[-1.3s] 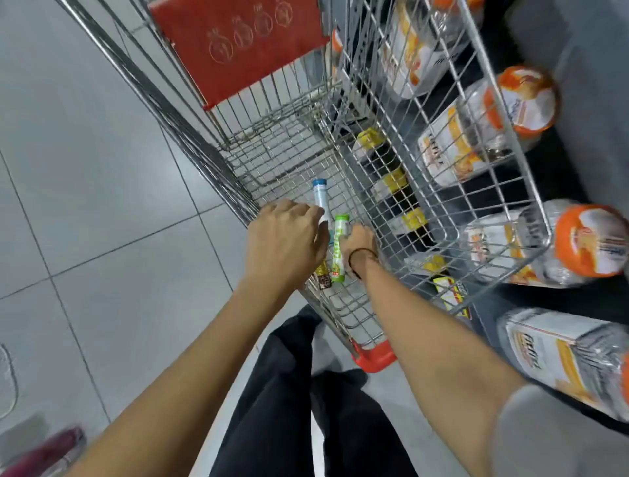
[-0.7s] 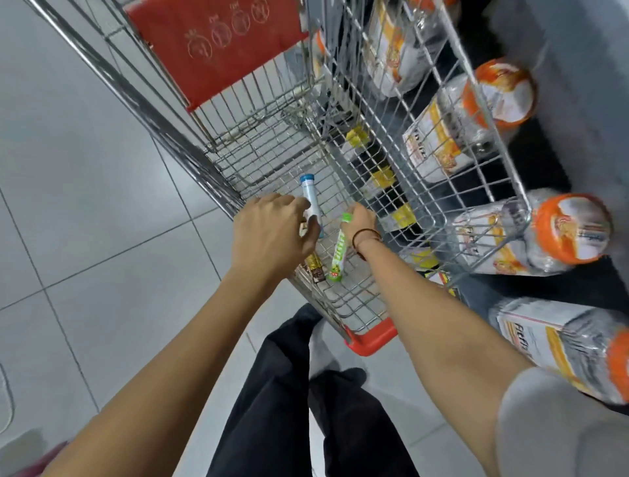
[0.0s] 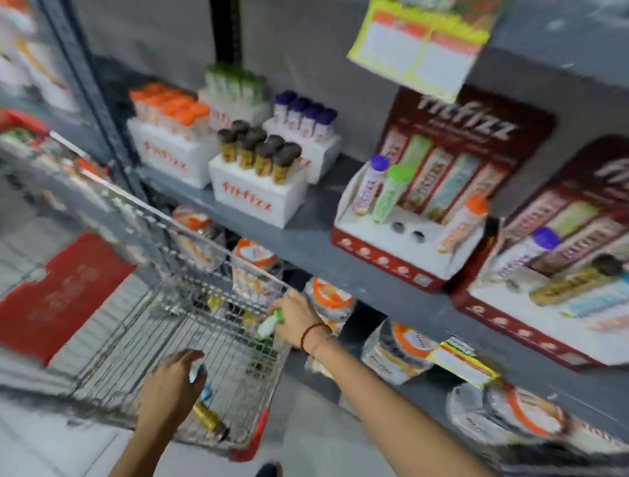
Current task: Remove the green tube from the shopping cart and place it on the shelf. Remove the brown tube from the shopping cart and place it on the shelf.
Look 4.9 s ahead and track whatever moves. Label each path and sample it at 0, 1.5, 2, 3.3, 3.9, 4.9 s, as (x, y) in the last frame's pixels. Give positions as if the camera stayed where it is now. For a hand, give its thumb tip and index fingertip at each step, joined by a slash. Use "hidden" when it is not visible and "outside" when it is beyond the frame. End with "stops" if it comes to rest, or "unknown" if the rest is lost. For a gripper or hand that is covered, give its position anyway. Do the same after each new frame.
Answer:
green fitfizz tube: (269, 325) (560, 272) (542, 261) (537, 262) stops
left hand: (199, 382)/(200, 366) (451, 351)/(441, 326) (450, 350)/(442, 326) (273, 309)/(271, 294) (148, 382)/(144, 369) (147, 378)/(146, 378)
right hand: (281, 323)/(270, 310) (594, 248)/(606, 235) (569, 241)/(586, 239) (323, 298)/(324, 289) (205, 410)/(212, 404) (192, 420)/(204, 405)

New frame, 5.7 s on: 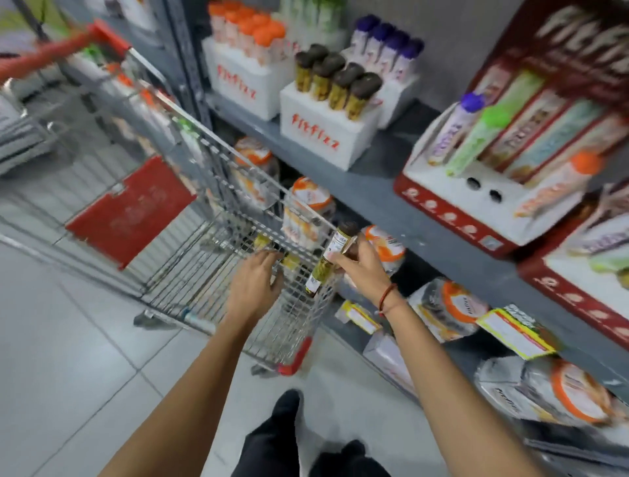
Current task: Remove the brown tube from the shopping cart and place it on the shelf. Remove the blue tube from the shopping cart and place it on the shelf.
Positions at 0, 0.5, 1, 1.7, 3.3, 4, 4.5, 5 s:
brown fitfizz tube: (329, 259) (522, 256) (533, 257) (517, 178) (482, 158) hidden hidden hidden
left hand: (279, 272)/(281, 256) (434, 269)/(434, 250) (432, 278)/(432, 254) (412, 259)/(411, 234) (402, 246)/(400, 224) (175, 275)/(170, 267) (174, 287)/(176, 283) (172, 286)/(176, 284)
right hand: (325, 254)/(330, 237) (558, 229)/(563, 219) (582, 227)/(590, 210) (564, 161)/(568, 128) (505, 142)/(517, 115) (251, 271)/(248, 270) unknown

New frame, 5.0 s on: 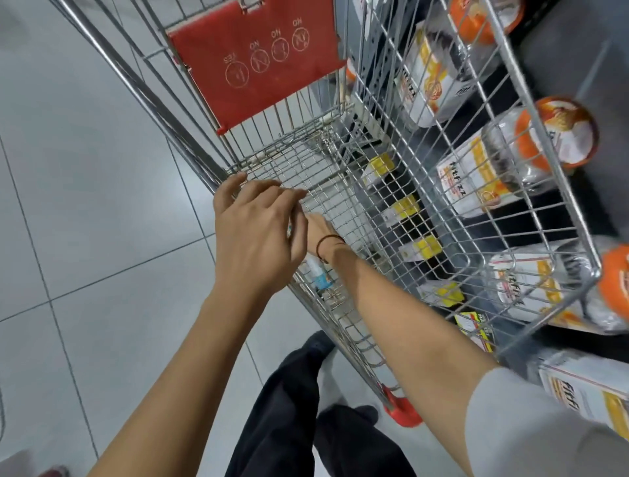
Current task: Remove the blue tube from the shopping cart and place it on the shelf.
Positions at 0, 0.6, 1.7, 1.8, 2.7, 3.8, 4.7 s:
blue fitfizz tube: (314, 268) (308, 251) (613, 286) outside hidden hidden hidden
left hand: (299, 205)/(301, 199) (299, 206)/(297, 205) (391, 196)/(371, 170) (461, 201)/(442, 169) outside outside outside
right hand: (294, 233)/(293, 223) (305, 272)/(312, 255) (455, 275)/(460, 249) (515, 286)/(523, 255) outside outside unknown

